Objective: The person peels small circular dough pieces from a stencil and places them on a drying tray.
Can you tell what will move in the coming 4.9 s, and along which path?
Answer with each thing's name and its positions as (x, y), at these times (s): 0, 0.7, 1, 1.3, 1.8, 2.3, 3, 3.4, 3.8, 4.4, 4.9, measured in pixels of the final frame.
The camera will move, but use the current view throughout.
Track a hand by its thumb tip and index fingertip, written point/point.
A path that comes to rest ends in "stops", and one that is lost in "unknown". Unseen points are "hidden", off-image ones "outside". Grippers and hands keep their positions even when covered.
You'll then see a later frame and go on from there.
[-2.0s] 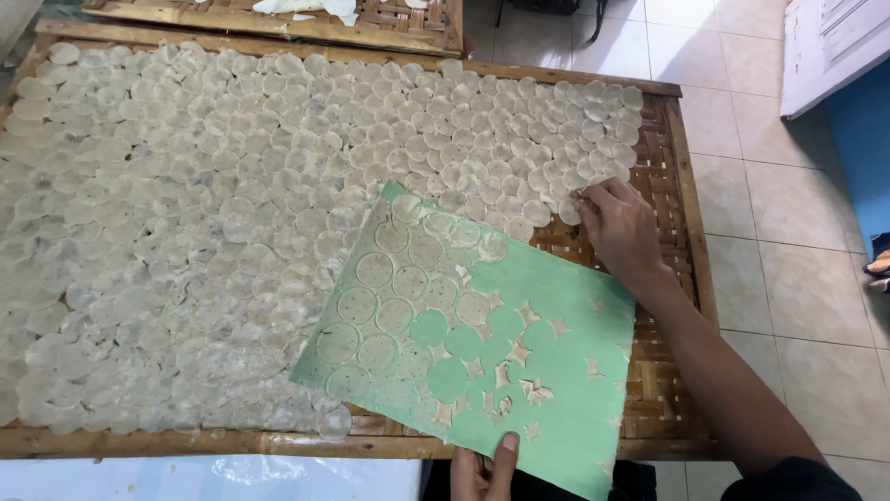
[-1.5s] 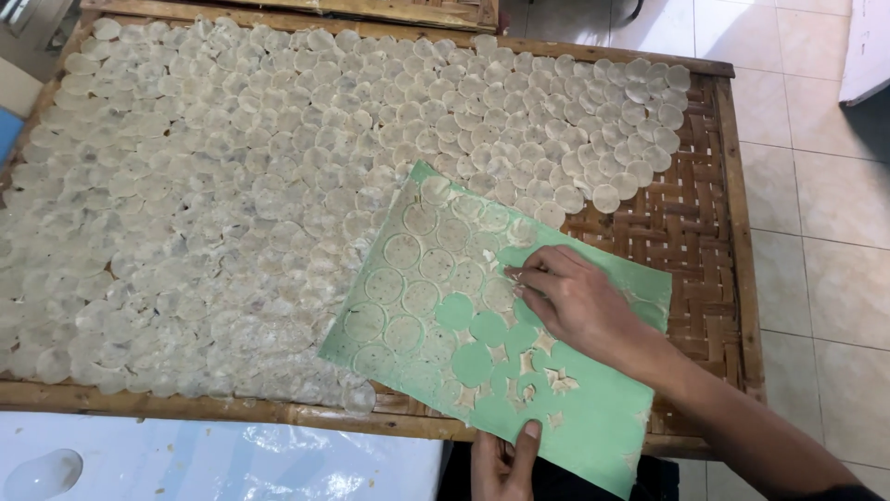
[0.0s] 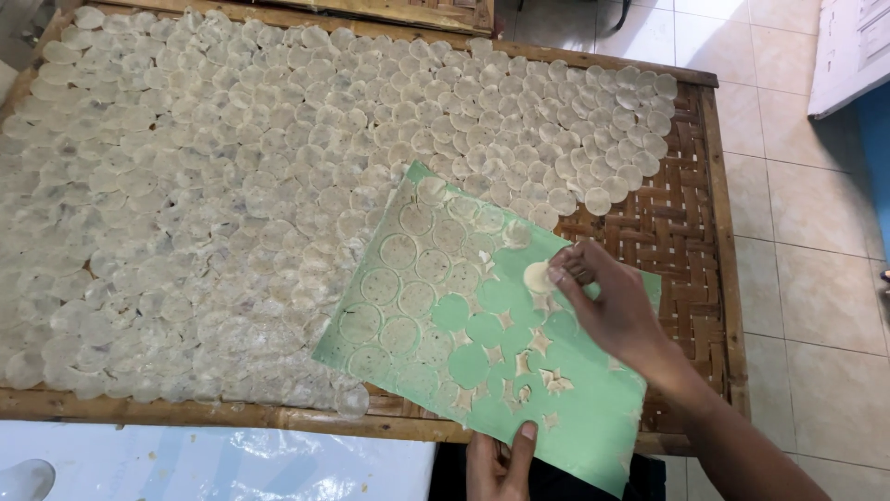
green stencil sheet: (495, 327) (492, 330) (499, 328) (500, 332) (496, 332) (497, 334) (494, 331) (494, 338) (484, 345) (550, 388) (562, 401)
round dough piece: (538, 277) (579, 215) (577, 215) (574, 216) (574, 216) (574, 216) hidden hidden hidden hidden hidden
round dough piece: (478, 249) (477, 252) (480, 251) (472, 267) (466, 269) (471, 259) (562, 245) (570, 231) (577, 226) (605, 245) (605, 245)
round dough piece: (462, 277) (460, 280) (465, 280) hidden hidden hidden hidden hidden hidden (542, 349) (506, 351)
left hand: (529, 430)/(507, 397) (528, 433)/(503, 392) (531, 430)/(513, 395) (533, 430)/(517, 397) (529, 430)/(514, 394) (531, 432)/(511, 395) (531, 435)/(511, 400) (531, 436)/(510, 395) (503, 454)/(480, 411) (550, 494)/(533, 454) (561, 497)/(543, 452)
right hand: (555, 277)/(559, 272) (589, 209)/(595, 203) (542, 259)/(539, 240) (470, 308)/(465, 292) (464, 307)/(466, 291) (474, 278)/(474, 265) (573, 233)/(571, 228) (574, 221)/(579, 212) (590, 221)/(586, 202) (544, 372)/(534, 343) (513, 376)/(501, 345)

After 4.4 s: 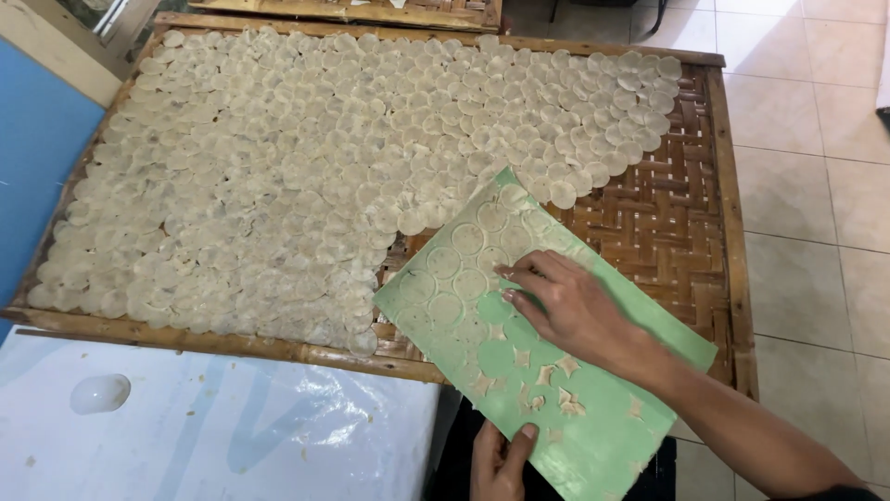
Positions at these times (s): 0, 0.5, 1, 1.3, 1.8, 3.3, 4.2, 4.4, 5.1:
round dough piece: (505, 277) (480, 285) (481, 269) (498, 280) (557, 221) (554, 211) stops
round dough piece: hidden hidden hidden hidden hidden (484, 258) (511, 262) (554, 249) (591, 201)
left hand: (530, 429)/(520, 398) (536, 426)/(526, 392) (532, 427)/(521, 393) (530, 429)/(514, 394) (524, 431)/(509, 397) stops
right hand: (508, 299)/(501, 275) (488, 309)/(478, 282) (479, 295)/(481, 272) (507, 286)/(504, 273) (563, 217)/(563, 207) (485, 281)/(487, 261) (527, 262)/(524, 252) (567, 249)/(564, 239) (602, 197)/(604, 188)

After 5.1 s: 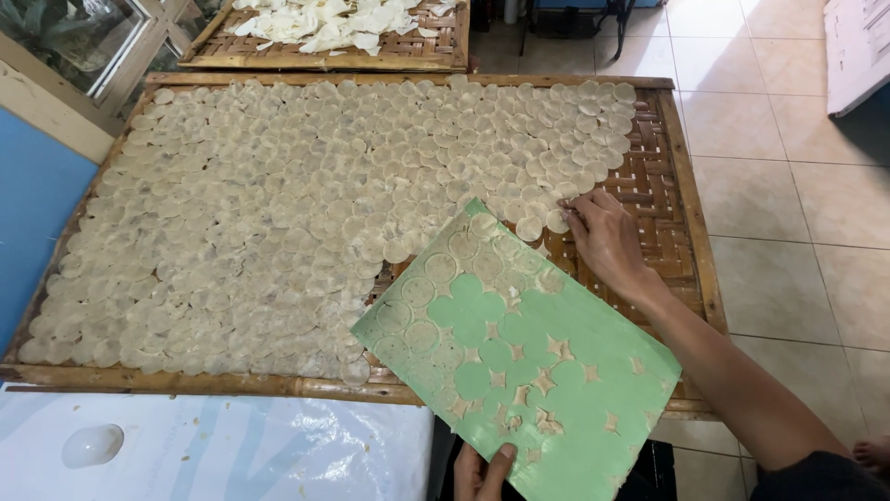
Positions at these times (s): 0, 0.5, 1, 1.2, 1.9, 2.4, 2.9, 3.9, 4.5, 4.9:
round dough piece: (551, 280) (550, 283) (544, 291) (543, 291) (540, 299) (534, 295) (537, 291) (572, 213) stops
left hand: (508, 449)/(497, 411) (507, 454)/(491, 414) (488, 459)/(481, 416) (485, 460)/(480, 419) (481, 461)/(476, 420) (479, 460)/(475, 418) (481, 461)/(473, 418) (483, 459)/(476, 419) (485, 460)/(482, 420) (487, 462)/(483, 423)
right hand: (568, 215)/(570, 207) (546, 259)/(550, 247) (528, 334)/(515, 325) (543, 326)/(519, 317) (566, 323)/(539, 317) (548, 300)/(544, 284) (546, 291)/(546, 281) (575, 203)/(581, 199) (536, 278)/(532, 264) (528, 279)/(530, 267)

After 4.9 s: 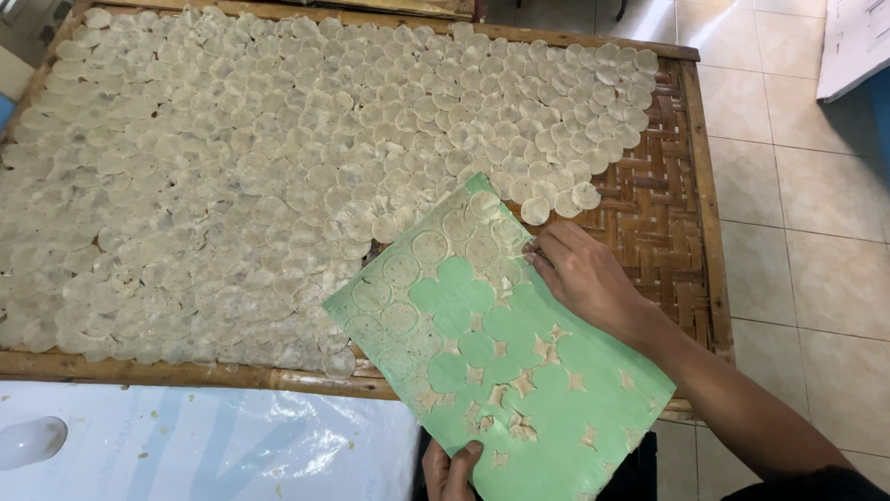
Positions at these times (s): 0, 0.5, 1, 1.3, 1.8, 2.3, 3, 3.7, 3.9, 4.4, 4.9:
green stencil sheet: (495, 344) (495, 343) (494, 345) (498, 347) (500, 347) (498, 344) (501, 344) (495, 350) (496, 350) (475, 384) (454, 419)
round dough piece: (526, 250) (539, 239) (594, 208) (604, 183) (601, 176) (603, 184) (607, 188) (599, 191) stops
round dough piece: hidden hidden (482, 207) (487, 209) (487, 209) (486, 206) (489, 207) (477, 213) (479, 217) (483, 239) (479, 238)
right hand: (533, 262)/(535, 249) (546, 238)/(548, 231) (613, 194)/(614, 187) (611, 174)/(618, 170) (613, 176)/(619, 172) (611, 179)/(615, 169) (620, 177)/(623, 166) (483, 219)/(482, 202) (480, 222)/(486, 209) (492, 236)/(492, 225) (484, 233)/(482, 224)

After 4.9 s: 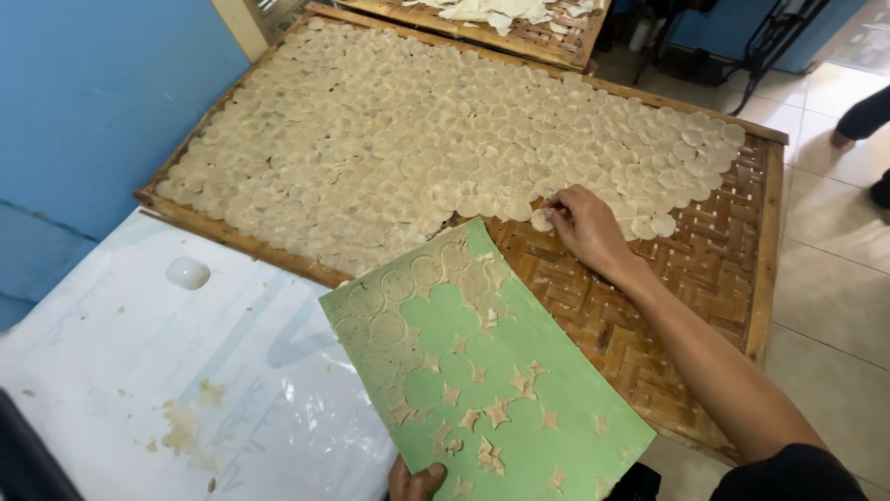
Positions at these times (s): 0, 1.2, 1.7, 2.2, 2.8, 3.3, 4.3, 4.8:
green stencil sheet: (476, 373) (433, 338) (433, 336) (435, 339) (443, 354) (438, 360) (441, 350) (443, 350)
round dough piece: hidden (414, 235) (410, 241) (405, 237) (436, 213) (458, 199) hidden hidden
left hand: (434, 478)/(435, 424) (417, 426)/(403, 391) (429, 423)/(408, 388) (437, 428)/(413, 391) (434, 458)/(409, 415) (433, 463)/(409, 421) (434, 450)/(411, 404) (435, 451)/(411, 406)
right hand: (548, 217)/(548, 210) (428, 231)/(422, 224) (417, 248)/(417, 239) (413, 240)/(416, 233) (444, 206)/(447, 202) (456, 193)/(459, 184) (401, 243)/(395, 234) (406, 246)/(401, 235)

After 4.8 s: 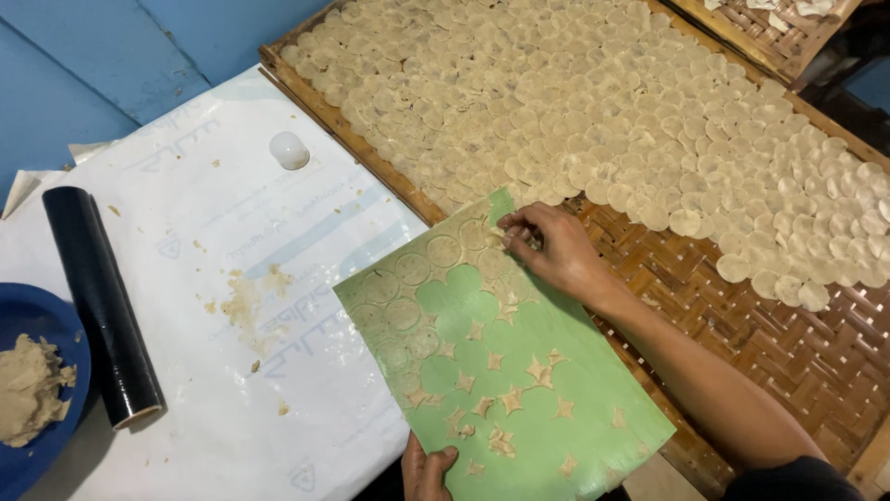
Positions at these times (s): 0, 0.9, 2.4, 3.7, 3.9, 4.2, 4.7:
green stencil sheet: (494, 358) (496, 355) (505, 358) (496, 365) (497, 366) (500, 363) (510, 365)
round dough piece: (501, 235) (585, 197) hidden hidden hidden hidden hidden
round dough piece: (473, 235) (480, 233) (483, 238) (572, 207) (573, 212) hidden hidden
right hand: (510, 241)/(509, 225) (593, 202)/(595, 190) (486, 246)/(497, 228) (586, 199)/(587, 190) (582, 209)/(591, 190) (535, 232)/(535, 216) (453, 270)/(456, 253)

